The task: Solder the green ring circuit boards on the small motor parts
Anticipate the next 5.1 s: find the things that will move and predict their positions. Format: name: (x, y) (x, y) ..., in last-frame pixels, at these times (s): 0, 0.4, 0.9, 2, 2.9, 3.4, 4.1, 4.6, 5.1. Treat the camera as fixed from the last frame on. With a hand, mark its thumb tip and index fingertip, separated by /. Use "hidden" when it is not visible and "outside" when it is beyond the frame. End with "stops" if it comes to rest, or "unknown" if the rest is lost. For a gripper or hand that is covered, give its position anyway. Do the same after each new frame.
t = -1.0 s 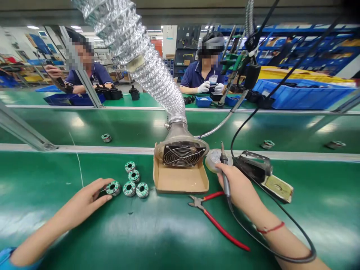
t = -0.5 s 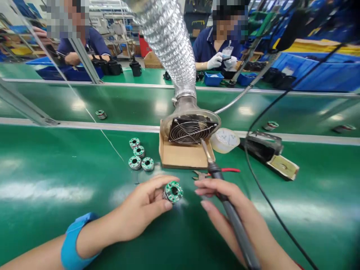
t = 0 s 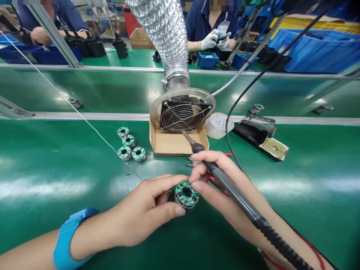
soldering iron: (231, 189) (221, 192) (213, 193) (240, 196) (236, 182) (232, 176) (232, 173) (232, 172) (253, 161)
small motor with green ring board: (186, 195) (185, 196) (177, 180) (179, 172) (179, 171) (180, 171) stops
thin silver solder wire: (79, 113) (79, 113) (79, 113) (104, 107) (101, 124) (108, 125) (107, 123) (110, 123) (108, 121)
left hand: (187, 208)/(197, 187) (184, 205)/(194, 191) (174, 186)/(177, 175) (163, 172)/(168, 180) (174, 176)/(178, 167) (177, 176)/(179, 169) (173, 175)/(184, 166) (174, 173)/(186, 165) (175, 175)/(182, 159)
right hand: (194, 180)/(191, 160) (191, 182)/(186, 168) (187, 181)/(187, 163) (220, 186)/(214, 178) (219, 171)/(215, 174) (219, 167)/(215, 174) (220, 165)/(216, 169) (216, 165)/(213, 170) (230, 152)/(226, 145)

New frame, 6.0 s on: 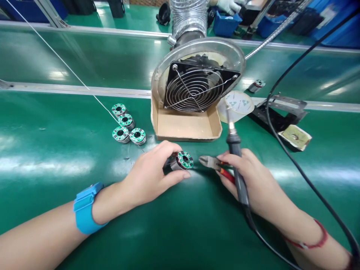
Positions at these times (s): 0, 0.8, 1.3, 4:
soldering iron: (237, 167) (229, 150) (262, 171) (248, 170)
red-handled cutting pliers: (219, 167) (216, 141) (216, 159) (216, 159)
small motor with green ring board: (183, 160) (181, 160) (65, 46) (65, 46)
small motor with green ring board: hidden (148, 79) (148, 79) (117, 163)
thin silver solder wire: (73, 73) (69, 70) (80, 77) (32, 83)
left hand: (183, 169)/(181, 155) (174, 164)/(184, 152) (162, 152)/(166, 158) (123, 170)/(130, 156)
right hand: (220, 169)/(215, 158) (220, 150)/(216, 137) (242, 167)/(237, 149) (220, 183)/(209, 162)

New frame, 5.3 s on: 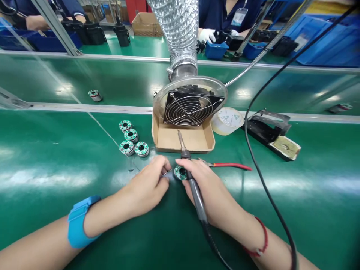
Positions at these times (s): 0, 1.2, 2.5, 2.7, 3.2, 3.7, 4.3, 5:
soldering iron: (193, 186) (246, 205) (267, 171) (251, 162) (243, 182) (233, 195) (232, 159) hidden
red-handled cutting pliers: (217, 165) (217, 165) (217, 165) (217, 165) (217, 173) (209, 188) (212, 153) (203, 166)
small motor with green ring board: (181, 173) (180, 172) (180, 172) (181, 172) (183, 172) (179, 178) (161, 144) (105, 80)
small motor with green ring board: hidden (119, 103) (119, 103) (119, 103) (119, 103) (119, 103) (119, 103) (65, 90)
thin silver solder wire: (93, 116) (102, 112) (104, 120) (102, 116) (102, 111) (96, 112) (91, 90) (72, 108)
left hand: (163, 177)/(169, 175) (173, 173)/(178, 169) (177, 175)/(184, 167) (176, 179)/(184, 161) (178, 180)/(187, 164) (180, 186)/(178, 173) (162, 149)/(158, 137) (101, 86)/(90, 78)
right hand: (187, 178)/(175, 163) (217, 190)/(218, 187) (244, 162)/(247, 155) (235, 154)/(231, 141) (223, 187)/(226, 174) (223, 195)/(212, 182) (224, 167)/(218, 152) unknown

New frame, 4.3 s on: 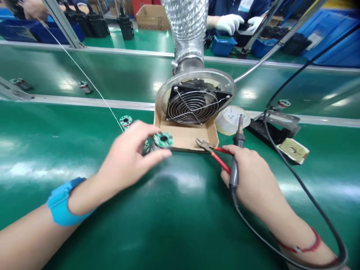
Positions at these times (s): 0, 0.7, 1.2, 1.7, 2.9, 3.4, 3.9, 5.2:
soldering iron: (236, 159) hidden hidden (241, 197) (198, 189) (198, 204) (252, 211) (246, 196)
red-handled cutting pliers: (215, 152) (205, 165) stops
small motor with green ring board: (163, 140) (104, 69) stops
small motor with green ring board: (85, 87) (64, 82) (84, 118) (154, 183) (182, 173) stops
thin silver solder wire: (87, 77) (67, 98) (56, 110) (56, 110) (56, 110) (56, 110) (79, 89) (92, 110)
left hand: (163, 146)/(160, 134) (101, 79)/(91, 70) (95, 119)/(93, 116) (157, 195)/(162, 177) (172, 183)/(176, 161) (168, 184)/(178, 163) (165, 168)/(166, 177) (174, 172)/(179, 165)

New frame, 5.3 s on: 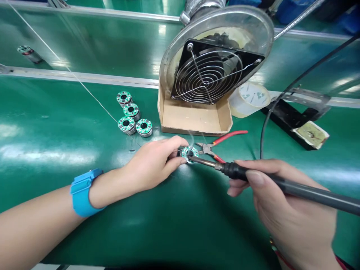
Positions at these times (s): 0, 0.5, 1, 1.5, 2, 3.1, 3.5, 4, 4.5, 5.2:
soldering iron: (273, 182) (275, 182) (270, 162) (240, 156) (244, 180) (249, 151) (270, 145) (274, 141) (286, 173) (268, 175)
red-handled cutting pliers: (215, 150) (215, 150) (215, 150) (219, 150) (221, 172) (228, 139) (222, 147) stops
small motor with green ring board: (190, 154) (189, 154) (189, 157) (190, 158) (186, 159) (129, 42) (138, 48) (105, 15) stops
small motor with green ring board: hidden hidden hidden hidden (117, 51) (117, 51) (117, 51) (88, 85) (138, 153) (210, 181)
thin silver solder wire: (76, 76) (76, 79) (73, 68) (73, 62) (63, 62) (66, 19) stops
left hand: (179, 158)/(186, 150) (179, 156)/(187, 150) (181, 161)/(192, 150) (182, 166)/(195, 149) (184, 166)/(181, 153) (142, 72)/(133, 67) (146, 62)/(139, 56) (103, 95)/(100, 88) (143, 166)/(151, 143) (209, 198)/(214, 173)
right hand: (243, 164)/(235, 165) (250, 165)/(241, 165) (238, 155)/(239, 135) (218, 161)/(221, 142) (226, 175)/(222, 161) (234, 153)/(233, 138) (247, 135)/(246, 123) (255, 134)/(259, 117) (247, 160)/(235, 146) (217, 160)/(210, 130)

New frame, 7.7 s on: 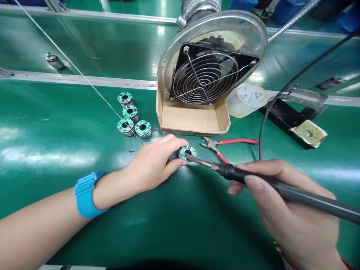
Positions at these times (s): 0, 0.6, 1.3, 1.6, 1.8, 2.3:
soldering iron: (273, 186) (285, 151) (258, 166) (251, 179) (246, 180) (247, 144)
red-handled cutting pliers: (219, 148) (219, 148) (229, 151) (225, 170) (220, 173) (226, 136)
small motor with green ring board: (187, 154) (187, 154) (187, 158) (185, 159) (187, 161) (171, 129)
thin silver solder wire: (84, 77) (81, 68) hidden hidden hidden (56, 16)
left hand: (181, 159)/(187, 148) (182, 164)/(188, 141) (188, 168)/(192, 150) (192, 170)/(186, 156) (190, 171)/(184, 156) (174, 138)/(170, 123)
right hand: (241, 170)/(238, 171) (254, 138)/(259, 121) (230, 161)/(236, 151) (231, 178)/(226, 163) (231, 178)/(220, 163) (234, 150)/(231, 134)

